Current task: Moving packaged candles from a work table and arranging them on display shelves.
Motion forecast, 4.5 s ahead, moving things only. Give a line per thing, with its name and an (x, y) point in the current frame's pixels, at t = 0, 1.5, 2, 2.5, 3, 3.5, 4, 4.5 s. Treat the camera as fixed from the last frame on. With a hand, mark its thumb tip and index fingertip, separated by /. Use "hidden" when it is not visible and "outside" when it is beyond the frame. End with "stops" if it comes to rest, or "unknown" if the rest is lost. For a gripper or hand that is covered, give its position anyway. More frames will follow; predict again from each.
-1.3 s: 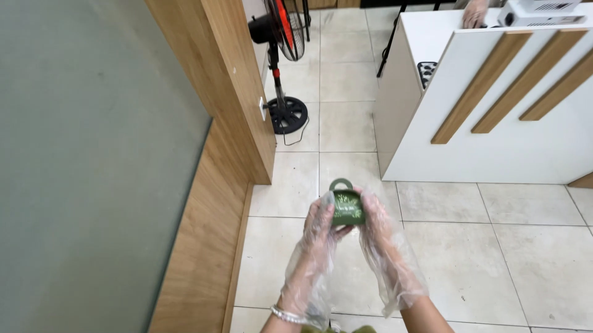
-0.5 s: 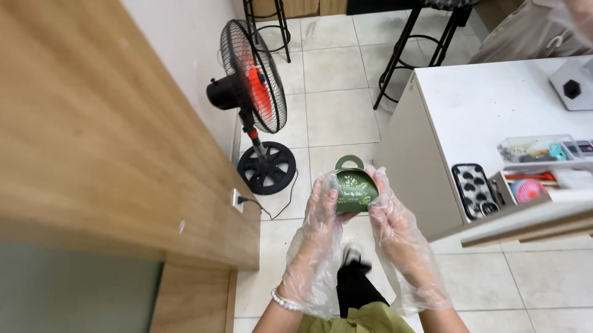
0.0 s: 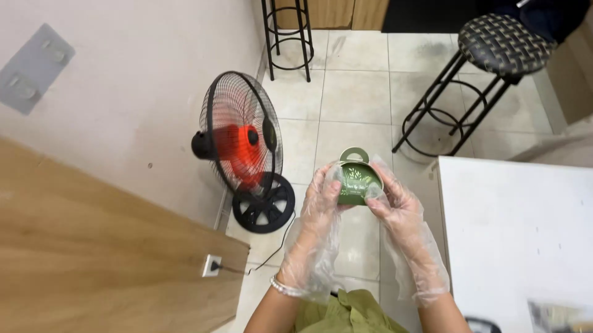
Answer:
green and white leaf-print candle box: (358, 181) outside outside outside outside outside outside outside
left hand: (336, 184)/(338, 165) outside outside outside outside outside outside outside
right hand: (368, 205)/(373, 171) outside outside outside outside outside outside outside

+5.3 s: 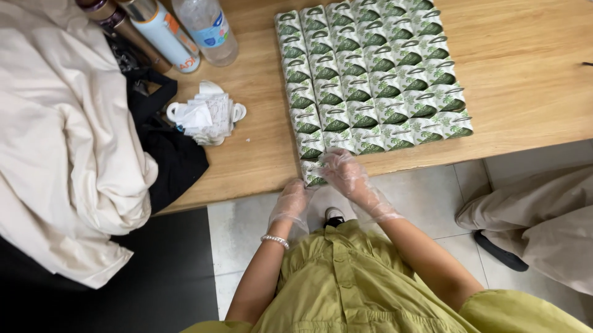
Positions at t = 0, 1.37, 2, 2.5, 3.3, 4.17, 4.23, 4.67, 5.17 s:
green and white leaf-print candle box: (313, 172) (308, 211) hidden hidden hidden hidden hidden hidden hidden
left hand: (310, 189)/(303, 187) (244, 329)/(217, 326) outside outside outside outside outside outside outside
right hand: (321, 172)/(323, 162) (243, 286)/(225, 292) outside outside outside outside outside unknown

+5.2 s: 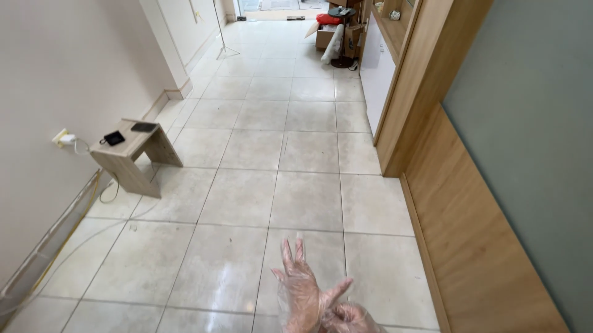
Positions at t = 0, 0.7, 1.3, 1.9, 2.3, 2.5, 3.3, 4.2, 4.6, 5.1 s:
green and white leaf-print candle box: (395, 15) (395, 15) (395, 15) (395, 15) (395, 15) (395, 15) (395, 15) (394, 8) (381, 1) (366, 11)
left hand: (352, 283)/(291, 241) (303, 123)/(284, 115) (328, 67)/(318, 58) (327, 44)/(320, 38) (341, 5)/(337, 1) (349, 2)/outside outside outside outside outside/(375, 7)
right hand: (328, 303)/(325, 305) (331, 134)/(332, 134) (356, 81)/(359, 83) (353, 41)/(354, 44) (362, 23)/(364, 25) (371, 23)/(372, 25) outside outside/(398, 2) outside (369, 3)/(370, 6)

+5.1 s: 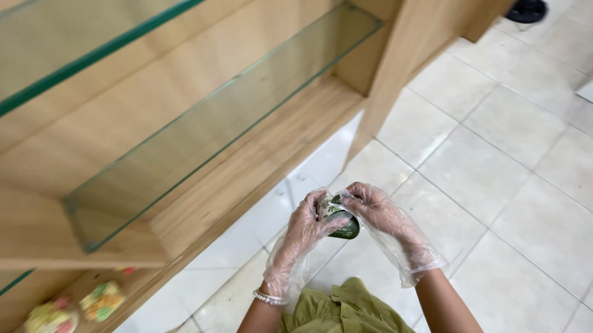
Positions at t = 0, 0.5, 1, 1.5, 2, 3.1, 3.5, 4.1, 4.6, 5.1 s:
green and white leaf-print candle box: (338, 217) (476, 178) (565, 84) outside outside outside outside outside outside outside
left hand: (347, 222)/(325, 192) (489, 172)/(459, 157) (577, 61)/(555, 68) outside outside outside outside outside outside outside
right hand: (344, 203)/(342, 200) (504, 178)/(501, 154) (592, 73)/outside outside outside outside outside outside outside outside

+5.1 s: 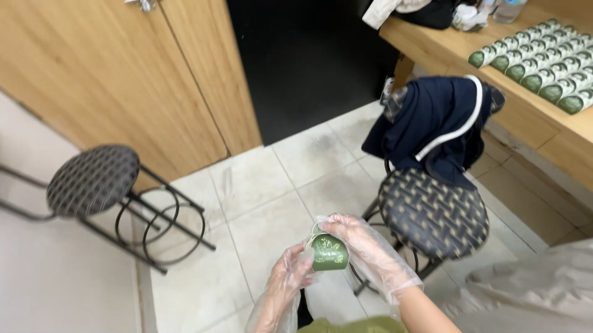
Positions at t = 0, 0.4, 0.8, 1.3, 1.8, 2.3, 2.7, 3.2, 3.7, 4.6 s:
green and white leaf-print candle box: (328, 250) (304, 143) (353, 90) (413, 52) (467, 42) (495, 43) (506, 56) stops
left hand: (308, 255)/(304, 243) (293, 149)/(292, 148) (340, 89)/(341, 87) (402, 49)/(403, 53) (457, 40)/(462, 43) (482, 53)/(473, 70) (500, 70)/(495, 86) (510, 65)/(506, 78) (505, 75)/(505, 81) (505, 74)/(506, 78)
right hand: (323, 222)/(318, 224) (301, 113)/(301, 122) (357, 61)/(357, 66) (422, 24)/(420, 32) (479, 25)/(478, 29) (499, 39)/(502, 40) (509, 53)/(510, 54) (512, 53)/(515, 54) (510, 55)/(514, 56) (509, 57)/(512, 56)

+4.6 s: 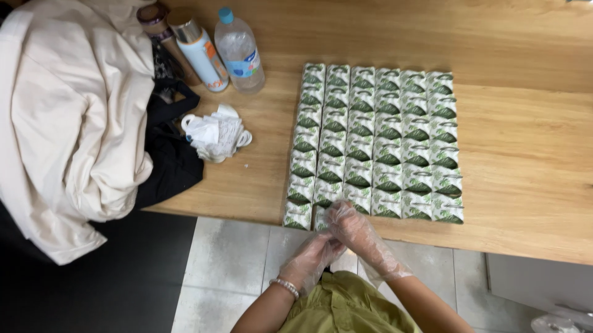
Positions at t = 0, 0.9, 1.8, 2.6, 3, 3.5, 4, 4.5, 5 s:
left hand: (336, 228)/(341, 227) (289, 231)/(289, 227) (309, 233)/(285, 213) (289, 232)/(309, 222) (298, 256)/(276, 240) outside outside outside outside
right hand: (326, 221)/(327, 214) (323, 231)/(336, 212) (329, 235)/(336, 214) (326, 237)/(336, 213) (328, 256)/(337, 238) outside unknown

